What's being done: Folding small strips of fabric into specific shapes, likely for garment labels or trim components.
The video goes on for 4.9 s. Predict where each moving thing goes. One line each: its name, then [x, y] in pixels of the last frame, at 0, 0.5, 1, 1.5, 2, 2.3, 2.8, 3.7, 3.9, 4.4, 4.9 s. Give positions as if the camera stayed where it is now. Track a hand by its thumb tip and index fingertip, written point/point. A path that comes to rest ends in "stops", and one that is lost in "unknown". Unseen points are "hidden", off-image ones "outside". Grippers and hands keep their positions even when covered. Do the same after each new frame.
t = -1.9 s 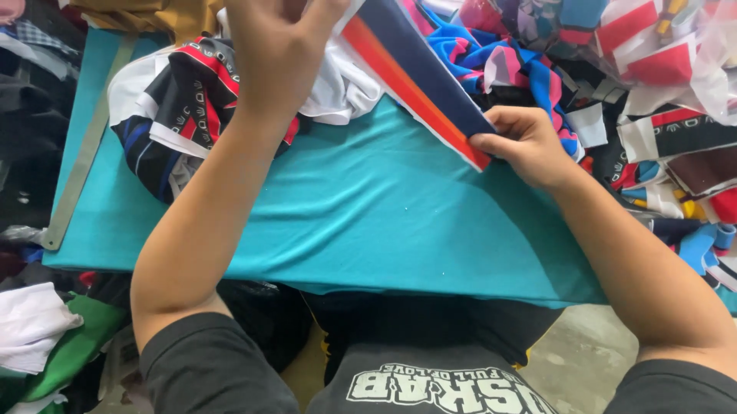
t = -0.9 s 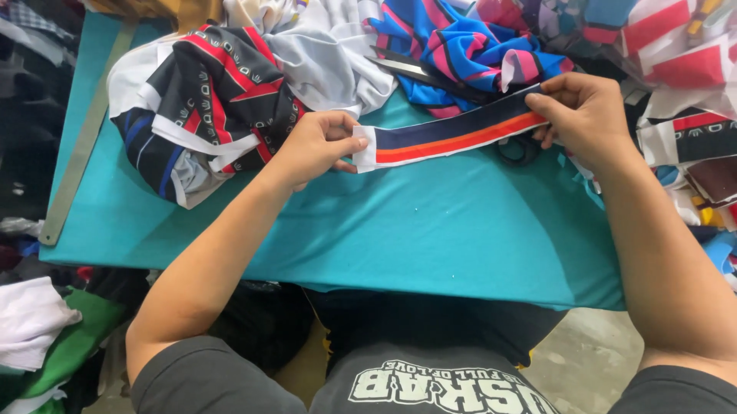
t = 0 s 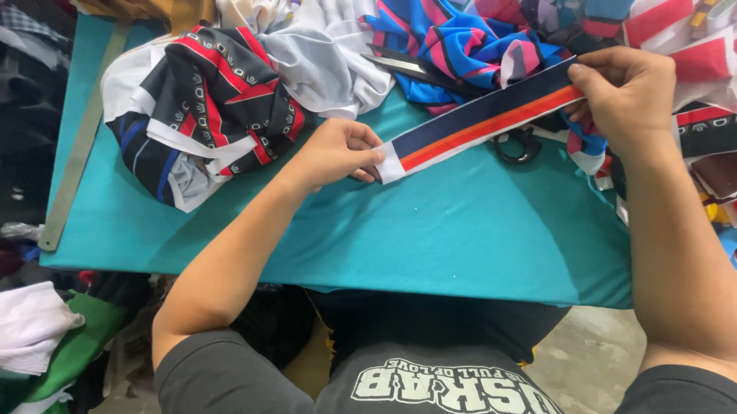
navy, orange and red striped fabric strip: [478, 120] [425, 148] [409, 148] [415, 147] [417, 146] [419, 158] [425, 159] [432, 156] [430, 150] [420, 141] [414, 141]
left hand: [384, 158]/[385, 158] [382, 154]/[383, 160] [377, 125]/[371, 154] [384, 152]/[377, 163] [388, 154]/[388, 149] [393, 163]/[398, 161] [390, 150]/[401, 150] [386, 138]/[387, 135] [383, 143]/[385, 139] [375, 133]/[378, 131] [369, 126]/[371, 123]
right hand: [570, 67]/[570, 71] [456, 111]/[455, 110] [404, 179]/[401, 159] [471, 208]/[478, 158] [466, 140]/[473, 146] [412, 186]/[397, 144] [440, 163]/[449, 156] [451, 159]/[458, 149] [460, 146]/[465, 139] [460, 143]/[456, 129] [458, 146]/[456, 144]

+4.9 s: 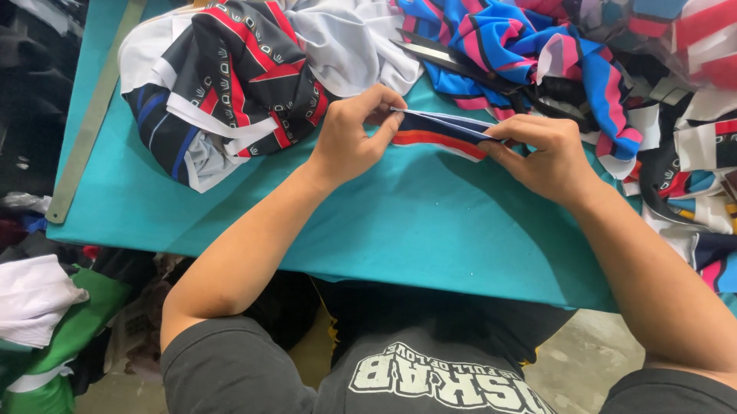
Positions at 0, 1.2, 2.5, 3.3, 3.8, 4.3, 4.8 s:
navy, orange and red striped fabric strip: [443, 132] [459, 129] [470, 135] [471, 135] [436, 157] [450, 152] [456, 156]
left hand: [398, 114]/[402, 111] [405, 127]/[405, 116] [435, 175]/[433, 166] [440, 174]/[434, 171] [421, 141]/[417, 143] [431, 165]/[431, 155] [436, 137]/[471, 120]
right hand: [487, 140]/[486, 138] [501, 129]/[516, 101] [509, 119]/[514, 92] [510, 114]/[516, 85] [439, 156]/[429, 127] [482, 145]/[488, 131] [501, 112]/[504, 101]

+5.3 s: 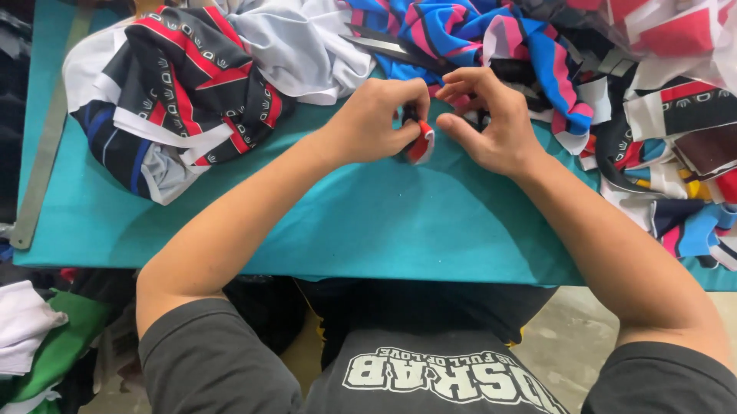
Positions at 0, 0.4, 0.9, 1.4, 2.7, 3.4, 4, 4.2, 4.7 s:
navy, orange and red striped fabric strip: [420, 138] [419, 126] [411, 129] [414, 130] [412, 156] [411, 152] [414, 151] [413, 155] [415, 145]
left hand: [412, 125]/[418, 120] [400, 133]/[411, 108] [400, 133]/[420, 108] [408, 136]/[407, 129] [409, 147]/[411, 132] [404, 138]/[407, 129] [406, 145]/[404, 135] [407, 149]/[405, 134] [407, 146]/[410, 125]
right hand: [438, 120]/[446, 82] [425, 134]/[422, 127] [432, 136]/[427, 128] [434, 134]/[423, 132] [416, 146]/[410, 141] [424, 136]/[415, 126] [424, 135]/[413, 122] [419, 137]/[409, 128] [415, 149]/[412, 130]

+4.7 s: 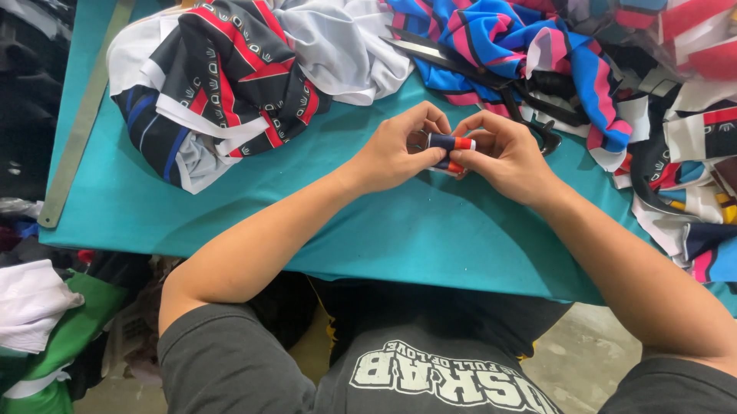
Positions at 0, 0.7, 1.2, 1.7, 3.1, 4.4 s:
navy, orange and red striped fabric strip: [450, 151] [451, 145] [452, 136] [456, 136] [455, 155] [455, 146]
left hand: [443, 152]/[447, 131] [445, 146]/[441, 131] [449, 145]/[445, 137] [449, 140]/[451, 135] [459, 156]/[482, 125] [437, 149]/[446, 140]

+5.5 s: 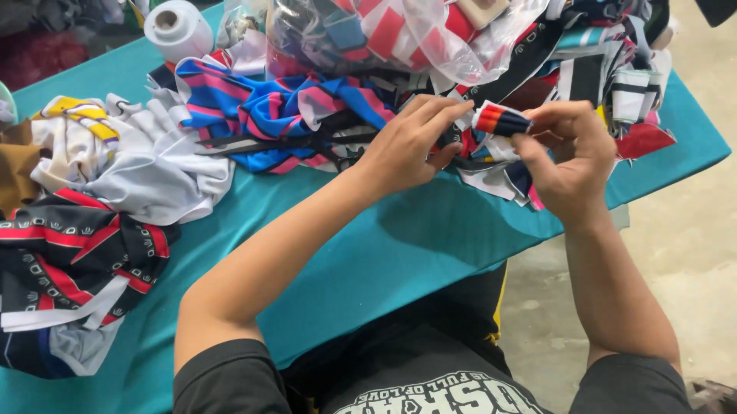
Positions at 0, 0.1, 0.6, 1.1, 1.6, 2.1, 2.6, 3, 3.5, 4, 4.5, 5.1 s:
navy, orange and red striped fabric strip: [501, 120] [511, 112] [468, 35] [468, 35] [468, 35] [468, 35] [468, 35] [468, 35] [468, 35] hidden hidden hidden
maroon and white fabric strip: [532, 94] [532, 94] [532, 94] [532, 94] [532, 94] [520, 113] [472, 178] [477, 179] [363, 235] [313, 245] [313, 243] [318, 217]
left hand: [458, 145]/[470, 107] [456, 148]/[468, 117] [455, 150]/[466, 126] [453, 147]/[451, 146] [453, 154]/[459, 148] [455, 154]/[468, 142] [459, 171]/[462, 164] [450, 187]/[442, 194] [328, 230]/[339, 216] [274, 217]/[283, 218] [261, 212]/[266, 199] [228, 203]/[256, 204]
right hand: [513, 135]/[535, 113] [527, 126]/[563, 94] [506, 41]/[524, 9] [514, 145]/[524, 122] [533, 116]/[539, 126] [529, 114]/[530, 113] [481, 189]/[476, 186] [525, 170]/[516, 168] [451, 194]/[445, 190] [420, 215]/[415, 206] [304, 211]/[281, 182] [318, 155]/[323, 158]

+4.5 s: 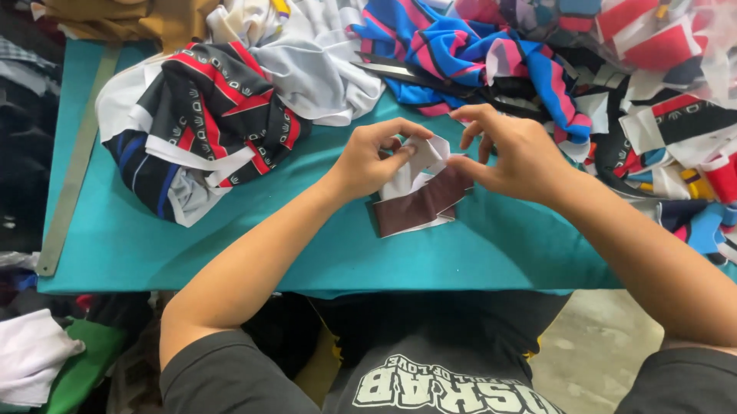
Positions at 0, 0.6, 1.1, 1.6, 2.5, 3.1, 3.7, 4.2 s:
maroon and white fabric strip: [419, 198] [435, 174] [437, 173] [435, 183] [425, 180] [446, 169] [431, 182] [431, 178]
left hand: [413, 146]/[430, 134] [394, 123]/[416, 135] [399, 122]/[404, 110] [438, 165]/[448, 116] [402, 128]/[426, 126] [422, 147]/[442, 130] [443, 166]/[440, 144] [431, 154]/[438, 152]
right hand: [458, 162]/[457, 124] [487, 113]/[499, 118] [460, 140]/[471, 102] [462, 154]/[446, 144] [429, 192]/[429, 167] [466, 145]/[453, 139] [447, 174]/[450, 97] [441, 176]/[438, 111]

